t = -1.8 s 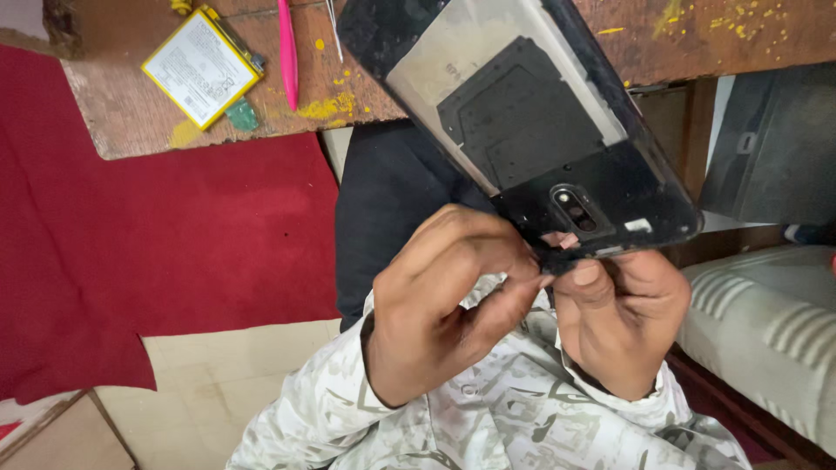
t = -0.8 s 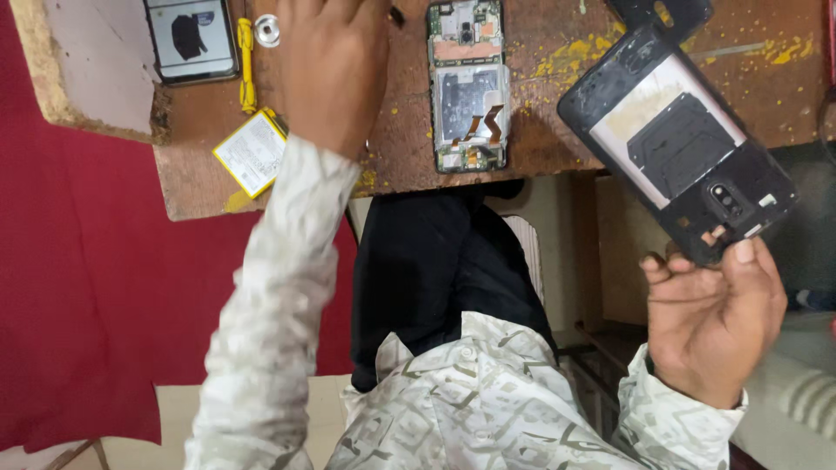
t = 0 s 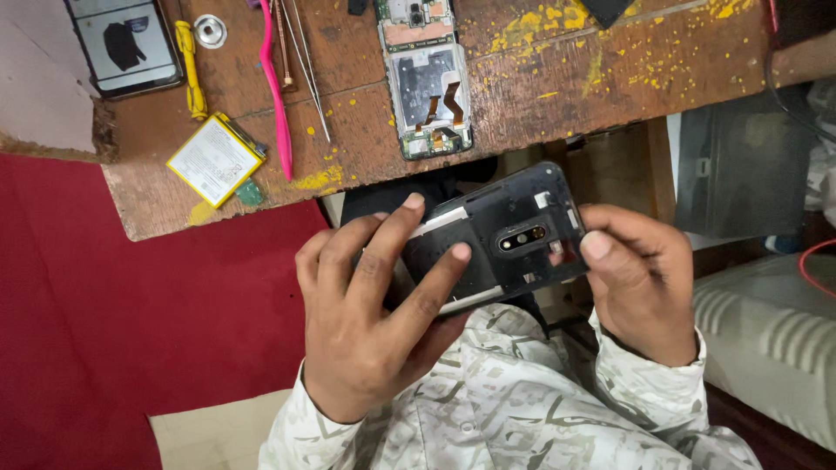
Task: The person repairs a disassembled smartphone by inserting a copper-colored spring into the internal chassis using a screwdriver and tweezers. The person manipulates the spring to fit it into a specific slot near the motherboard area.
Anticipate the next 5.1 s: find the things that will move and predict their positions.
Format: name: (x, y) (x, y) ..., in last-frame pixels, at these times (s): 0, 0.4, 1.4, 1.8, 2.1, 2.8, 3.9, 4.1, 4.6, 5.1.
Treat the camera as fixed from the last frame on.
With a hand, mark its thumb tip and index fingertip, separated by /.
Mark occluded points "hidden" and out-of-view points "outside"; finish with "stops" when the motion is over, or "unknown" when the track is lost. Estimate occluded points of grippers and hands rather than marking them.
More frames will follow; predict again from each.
black phone chassis frame with silver plate: (470, 251) (532, 298) (529, 336) (534, 335) (536, 337) (533, 338) (531, 324) (530, 322) (529, 332) (528, 323)
left hand: (472, 308)/(459, 245) (457, 327)/(512, 307) (491, 309)/(465, 240) (497, 315)/(468, 247) (498, 314)/(469, 247) (494, 314)/(467, 245) (487, 307)/(467, 248) (485, 306)/(468, 251) (491, 315)/(465, 253) (487, 309)/(464, 247)
right hand: (600, 243)/(567, 231) (587, 275)/(561, 223) (571, 301)/(599, 217) (574, 298)/(591, 232) (576, 296)/(593, 227) (577, 296)/(589, 224) (574, 303)/(593, 238) (576, 305)/(595, 243) (578, 306)/(592, 240) (571, 300)/(591, 245)

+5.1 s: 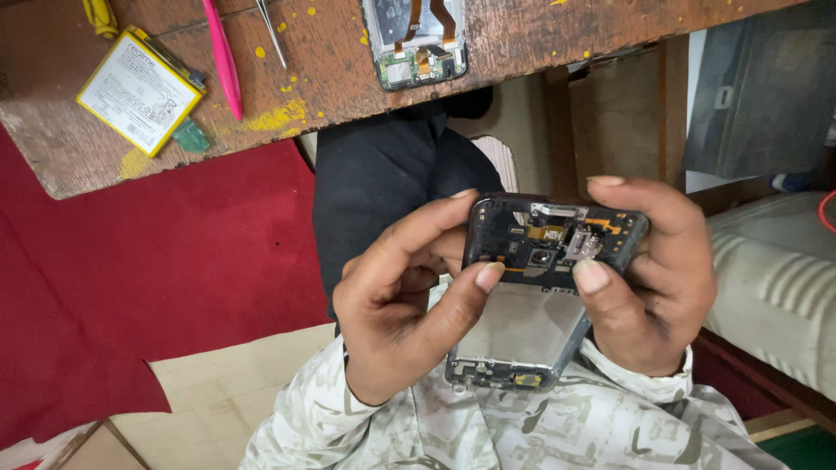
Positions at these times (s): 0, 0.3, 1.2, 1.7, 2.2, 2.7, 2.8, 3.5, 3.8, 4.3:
black phone chassis frame with silver plate: (536, 290) (516, 263) (528, 188) (451, 131) (405, 57) (397, 30) (399, 25) (398, 6) outside (387, 21)
opened phone body with motherboard and flex cables: (417, 31) (417, 31) outside outside stops
pink toothbrush: (222, 47) (222, 47) (222, 47) (222, 47) (222, 47) (222, 47) (222, 47) (222, 47) (222, 47) outside
left hand: (488, 273)/(461, 199) (476, 234)/(441, 165) (470, 67)/outside (354, 101)/(344, 17) (439, 191)/(373, 109) (427, 167)/(380, 101) (427, 163)/(383, 103) (419, 143)/(396, 102) (314, 118)/(294, 82) (227, 95)/(199, 50)
right hand: (587, 261)/(614, 194) (552, 221)/(553, 153) (563, 162)/(541, 121) (506, 103)/(478, 56) (450, 65)/(437, 5) (508, 90)/(516, 36) (548, 61)/(579, 16) (550, 36)/outside (471, 139)/(487, 76) (422, 165)/(413, 116)

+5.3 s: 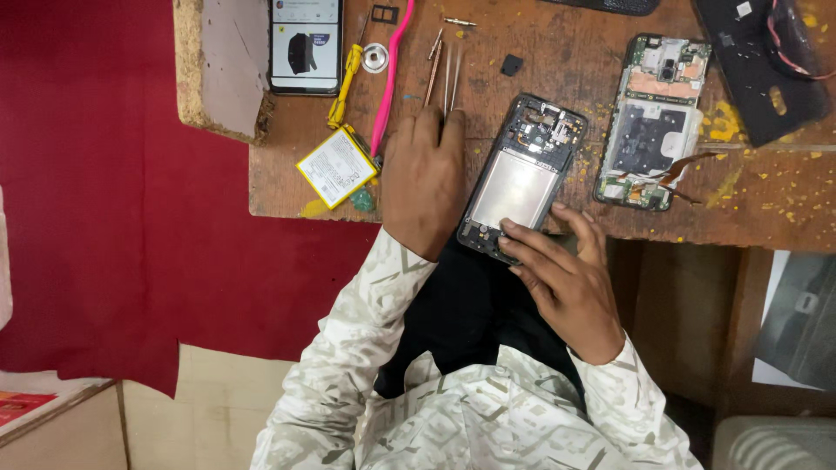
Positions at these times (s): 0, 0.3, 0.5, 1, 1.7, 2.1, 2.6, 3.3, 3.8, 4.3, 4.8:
metal tweezers: (452, 81) (450, 112) stops
copper screwdriver handle: (432, 76) (435, 66) (438, 54) (414, 175) (406, 283) (382, 268) (409, 264) (418, 262) (420, 235) (466, 241) (480, 248)
small metal screwdriver bit: (436, 43) (436, 43) (436, 43) (436, 43) (451, 47) (451, 37) hidden hidden hidden (514, 282) (519, 293)
left hand: (455, 146)/(457, 111) (424, 127)/(428, 94) (421, 112)/(424, 91) (414, 209)/(404, 162) (376, 286)/(402, 281) (353, 275)/(376, 261) (383, 266)/(402, 245) (389, 264)/(381, 211) (387, 243)/(367, 184) (427, 241)/(441, 197) (442, 246)/(467, 206)
right hand: (513, 270)/(503, 240) (516, 269)/(504, 239) (514, 269)/(503, 239) (526, 237)/(530, 202) (460, 36)/(446, 24) (472, 38)/(473, 32) (513, 94)/(528, 61) (484, 0)/(497, 1) (469, 279)/(477, 254) (501, 291)/(512, 269) (510, 299)/(522, 279)

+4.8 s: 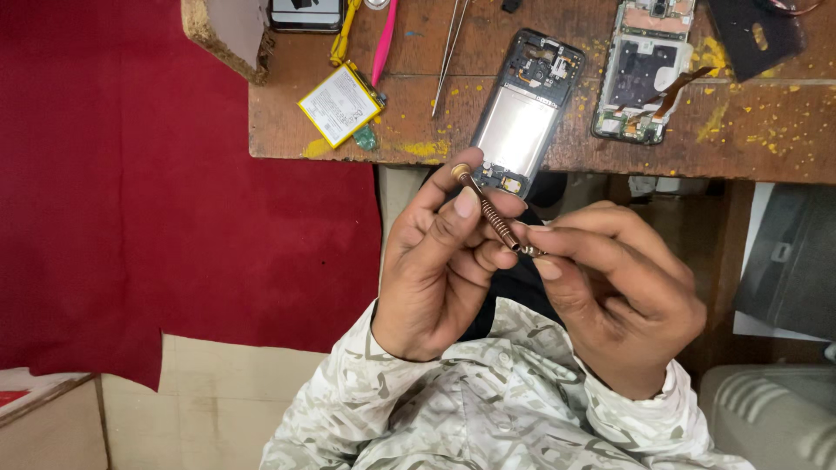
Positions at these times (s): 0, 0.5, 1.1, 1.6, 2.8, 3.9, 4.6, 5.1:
copper screwdriver handle: (487, 209) (500, 216) (509, 214) (505, 215) (476, 221) (484, 234) (479, 247) (477, 249)
small metal screwdriver bit: (533, 251) (534, 261) (542, 257) (545, 258) (546, 266) (547, 279) (551, 275) (565, 277)
left hand: (456, 199)/(478, 157) (471, 203)/(502, 166) (479, 200)/(513, 167) (475, 203)/(497, 167) (453, 220)/(435, 163) (458, 229)/(458, 187) (462, 247)/(442, 203) (461, 255)/(432, 210)
right hand: (536, 247)/(547, 224) (534, 263)/(558, 235) (538, 257)/(565, 233) (543, 260)/(570, 240) (555, 272)/(593, 246) (542, 303)/(578, 273) (544, 282)/(572, 258) (550, 287)/(582, 249)

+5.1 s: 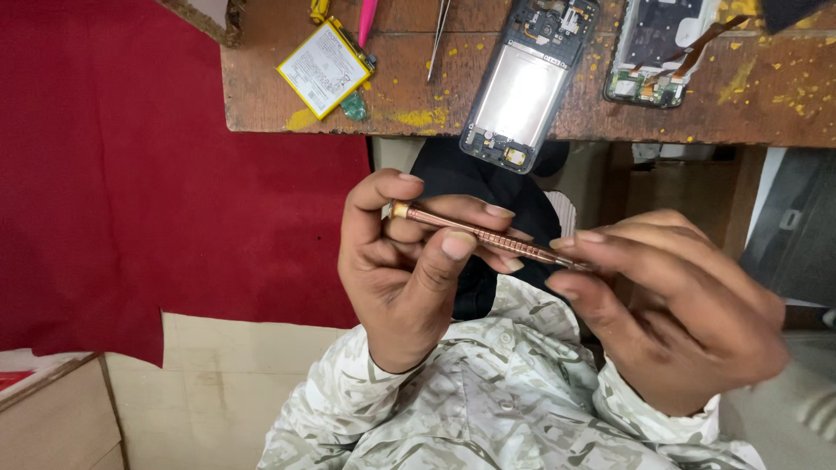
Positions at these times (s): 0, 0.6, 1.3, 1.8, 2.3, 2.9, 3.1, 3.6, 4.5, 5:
black phone chassis frame with silver plate: (529, 80) (529, 80) (529, 80) (529, 80) (529, 80) (529, 80) (529, 80) (529, 80) (539, 54) (538, 56)
copper screwdriver handle: (470, 231) (471, 233) (475, 229) (475, 237) (482, 246) (503, 248) (532, 261) (490, 126) outside outside
small metal screwdriver bit: (570, 264) (564, 251) (560, 249) (560, 247) (564, 252) (590, 246) (591, 246) hidden hidden hidden
left hand: (453, 238)/(420, 189) (455, 241)/(415, 200) (456, 235)/(424, 193) (462, 242)/(429, 206) (471, 256)/(440, 232) (486, 254)/(460, 243) (504, 277)/(476, 267) (501, 139)/(488, 118) outside outside
right hand: (552, 269)/(587, 228) (570, 258)/(592, 234) (564, 254)/(586, 232) (553, 252)/(572, 237) (571, 249)/(567, 249) (592, 242)/(590, 239) (598, 242)/(585, 253) (573, 175)/(586, 145) (555, 87)/(574, 50) (535, 77)/(543, 53)

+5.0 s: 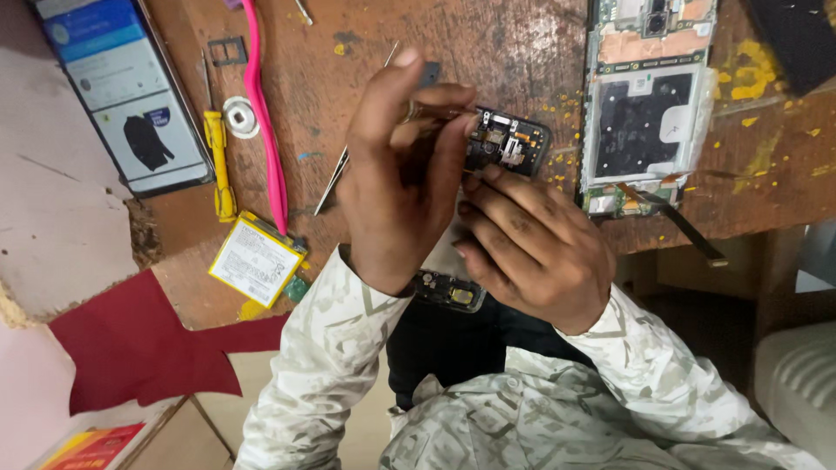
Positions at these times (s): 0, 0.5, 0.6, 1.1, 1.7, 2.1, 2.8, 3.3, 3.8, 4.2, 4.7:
copper screwdriver handle: (431, 111) (440, 105) (441, 106) (483, 108) (501, 111) (515, 113) hidden hidden hidden hidden hidden
left hand: (458, 123)/(401, 76) (464, 116)/(412, 76) (464, 115)/(413, 74) (484, 109)/(494, 70) (515, 121)/(524, 83) (504, 120)/(506, 100) (497, 122)/(473, 122) (505, 116)/(479, 112) (517, 123)/(494, 117) (518, 122)/(500, 122) (511, 122)/(493, 120)

